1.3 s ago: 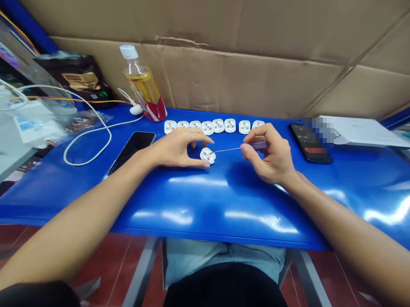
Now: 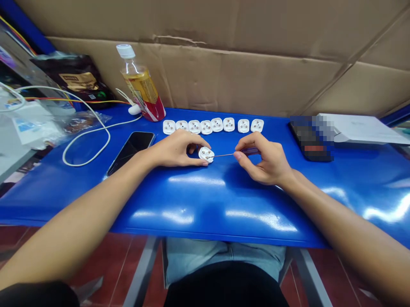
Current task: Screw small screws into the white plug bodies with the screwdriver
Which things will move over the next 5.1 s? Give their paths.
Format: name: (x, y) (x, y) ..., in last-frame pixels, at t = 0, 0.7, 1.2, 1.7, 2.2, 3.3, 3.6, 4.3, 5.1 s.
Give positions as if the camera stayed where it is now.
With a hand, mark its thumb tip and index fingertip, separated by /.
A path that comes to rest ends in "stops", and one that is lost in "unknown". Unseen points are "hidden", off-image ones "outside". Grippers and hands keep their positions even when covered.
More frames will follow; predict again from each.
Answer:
left hand: (208, 165)/(210, 153) (208, 165)/(211, 153) (209, 165)/(211, 153) (210, 165)/(212, 154) (211, 164)/(214, 154) (214, 167)/(217, 156) stops

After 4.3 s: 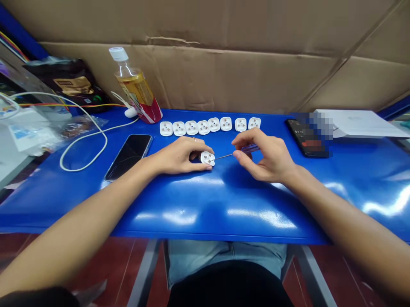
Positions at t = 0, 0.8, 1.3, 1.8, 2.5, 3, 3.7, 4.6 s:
white plug body: (208, 159) (209, 158) (209, 158) (209, 157) (208, 156) (209, 156) (209, 156) (225, 154)
left hand: (213, 170)/(215, 159) (213, 169)/(216, 156) (215, 169)/(216, 157) (215, 169)/(216, 156) (215, 167)/(215, 156) (215, 168)/(215, 155) (217, 167)/(217, 157) (217, 160)/(214, 151)
right hand: (234, 154)/(234, 148) (235, 155)/(234, 149) (235, 156)/(234, 146) (235, 156)/(235, 144) (235, 149)/(242, 144) (236, 151)/(238, 139) (232, 147)/(243, 152) (225, 162)/(223, 150)

